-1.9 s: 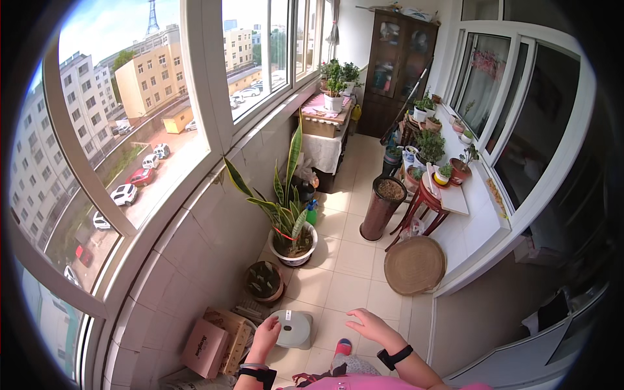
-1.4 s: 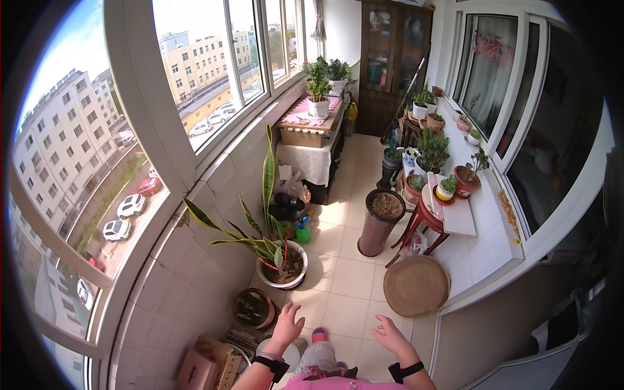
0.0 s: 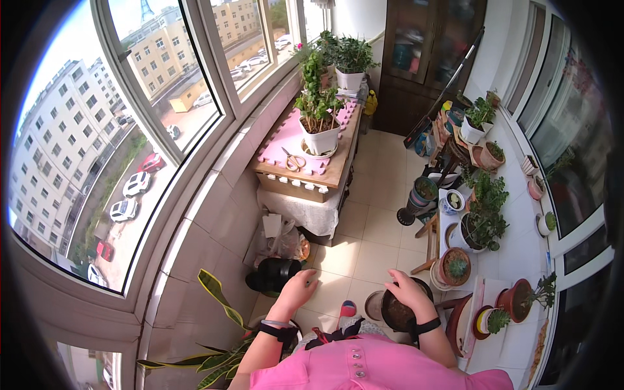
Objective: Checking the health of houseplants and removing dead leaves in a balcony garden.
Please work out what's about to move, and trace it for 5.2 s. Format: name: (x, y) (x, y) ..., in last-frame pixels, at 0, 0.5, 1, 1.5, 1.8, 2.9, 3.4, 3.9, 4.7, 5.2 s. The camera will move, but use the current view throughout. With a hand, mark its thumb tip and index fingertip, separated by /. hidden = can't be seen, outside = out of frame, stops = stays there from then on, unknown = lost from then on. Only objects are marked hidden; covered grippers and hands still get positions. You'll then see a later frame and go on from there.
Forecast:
gold-handled scissors: (293, 160) (293, 160) (293, 160) (290, 155) (295, 163) (280, 154) stops
left hand: (317, 282)/(313, 272) (316, 213)/(316, 207) (305, 173)/(304, 165) (301, 164)/(294, 161) (296, 169)/(291, 164) (297, 153)/(291, 149) (315, 139)/(303, 135) (319, 140)/(309, 141) (301, 137)/(301, 135) (298, 139)/(298, 138)
right hand: (387, 285)/(392, 272) (388, 231)/(396, 217) (360, 179)/(362, 170) (353, 146)/(352, 143) (345, 142)/(343, 147) (346, 134)/(343, 140) (347, 130)/(343, 139) (345, 132)/(341, 137) (330, 139)/(328, 144) (341, 144)/(336, 143)

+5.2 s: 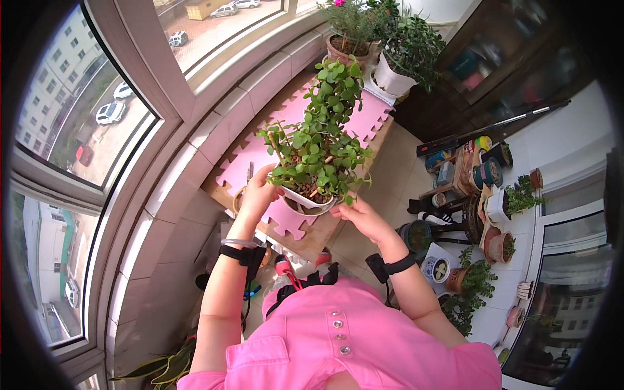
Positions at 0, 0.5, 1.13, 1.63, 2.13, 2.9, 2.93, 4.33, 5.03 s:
leafy plant in white square pot: (312, 174) (306, 174) (299, 173) (299, 173) (308, 177) (314, 176) (308, 171) (298, 168) (315, 172)
left hand: (277, 177)/(280, 167) (282, 183)/(282, 189) (274, 184)/(280, 191) (274, 188)/(277, 196) (284, 187)/(291, 199) (271, 185)/(272, 180) (272, 189)/(270, 184) (283, 200)/(275, 190) (293, 202)/(283, 196)
right hand: (340, 210)/(335, 195) (347, 167)/(340, 162) (338, 172)/(329, 172) (373, 147)/(366, 136) (355, 144)/(341, 126) (342, 200)/(345, 185) (337, 199)/(341, 184) (312, 194)/(315, 191) (334, 190)/(324, 197)

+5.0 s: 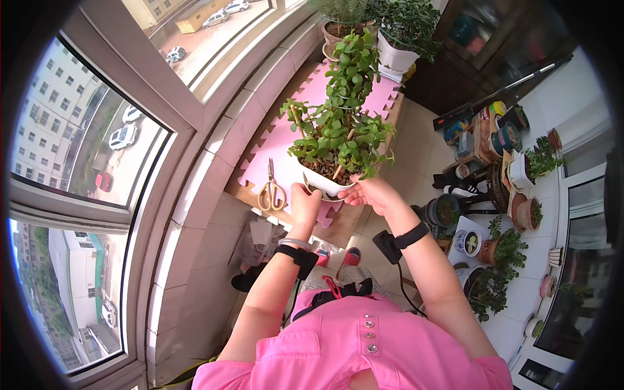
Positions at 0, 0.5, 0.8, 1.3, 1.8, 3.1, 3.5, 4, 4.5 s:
leafy plant in white square pot: (331, 159) (381, 171) (437, 227) (475, 332) outside outside outside outside outside
round cream plant saucer: (325, 187) (349, 182) (403, 214) (459, 308) (438, 369) outside outside stops
thin wooden stick: (338, 172) (406, 203) (428, 249) hidden hidden outside outside outside hidden
left hand: (314, 192)/(304, 188) (344, 203)/(341, 187) (388, 235)/(391, 215) (433, 310)/(443, 298) (415, 360)/(425, 354) outside outside/(435, 389) outside outside
right hand: (352, 174)/(344, 183) (401, 203)/(386, 205) (442, 263)/(426, 260) (448, 358)/(446, 346) outside outside outside outside outside

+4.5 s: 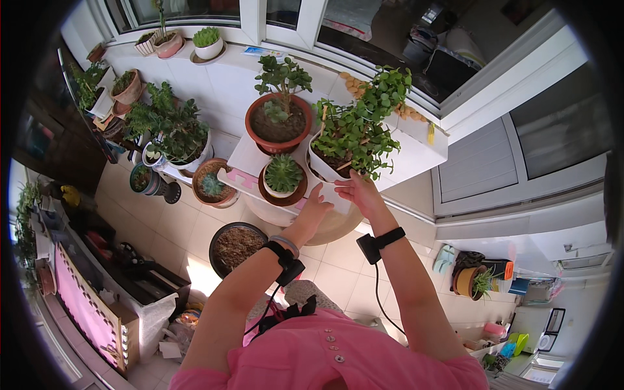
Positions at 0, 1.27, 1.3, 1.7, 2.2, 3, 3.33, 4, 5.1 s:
thin wooden stick: hidden hidden hidden hidden hidden (264, 243) (227, 228) hidden hidden
left hand: (331, 205)/(319, 184) (274, 226)/(273, 210) (273, 227)/(272, 212) (258, 235)/(257, 220) (247, 242)/(246, 227) (222, 272)/(220, 261) (179, 248)/(180, 236) (125, 264)/(125, 256) (97, 295)/(95, 292)
right hand: (350, 169)/(342, 174) (331, 168)/(346, 166) (331, 168)/(346, 166) (334, 169)/(339, 166) (340, 174)/(353, 168) (278, 240)/(273, 238) (237, 236)/(236, 231) (160, 232)/(164, 229) (109, 197)/(112, 197)

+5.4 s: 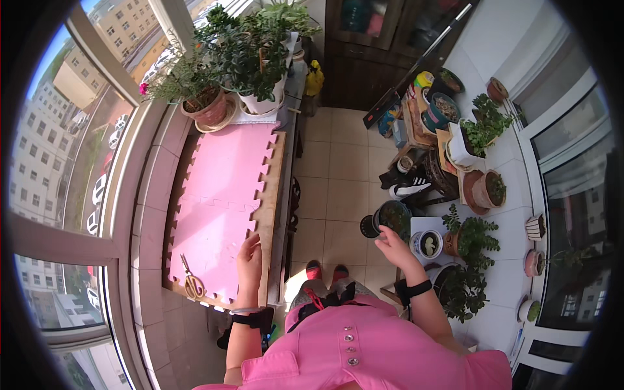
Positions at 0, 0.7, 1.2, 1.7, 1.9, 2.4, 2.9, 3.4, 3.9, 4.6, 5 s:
thin wooden stick: hidden hidden hidden hidden (450, 288) (425, 284) (420, 287) (419, 290) stops
left hand: (256, 248)/(255, 237) (343, 199)/(347, 191) (426, 209)/(430, 204) (422, 201)/(425, 197) (422, 202)/(425, 198) (389, 194)/(392, 189) (382, 207)/(385, 204) (391, 211)/(394, 209) (392, 210)/(394, 208) unknown
right hand: (375, 241)/(379, 227) (433, 249)/(439, 240) (458, 302)/(460, 300) (452, 298)/(455, 297) (447, 296)/(449, 295) (414, 283)/(412, 282) (417, 285)/(412, 283) (412, 292)/(406, 290) (409, 295)/(403, 296) stops

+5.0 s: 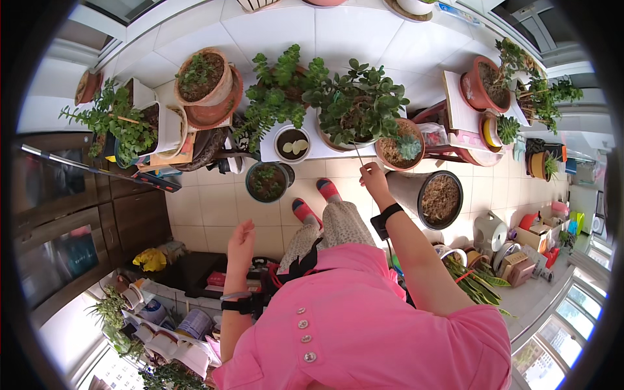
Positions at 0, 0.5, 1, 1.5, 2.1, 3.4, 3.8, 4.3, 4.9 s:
left hand: (252, 232)/(250, 221) (254, 229)/(253, 219) (258, 231)/(257, 219) (260, 232)/(259, 220) (264, 235)/(264, 225) (272, 237)/(271, 228) stops
right hand: (363, 167)/(363, 169) (367, 159)/(367, 160) (365, 157)/(364, 157) (362, 151)/(363, 148) (363, 153)/(362, 153) (356, 148)/(357, 148) (359, 152)/(357, 155) (358, 149)/(356, 152) (367, 160)/(368, 161)

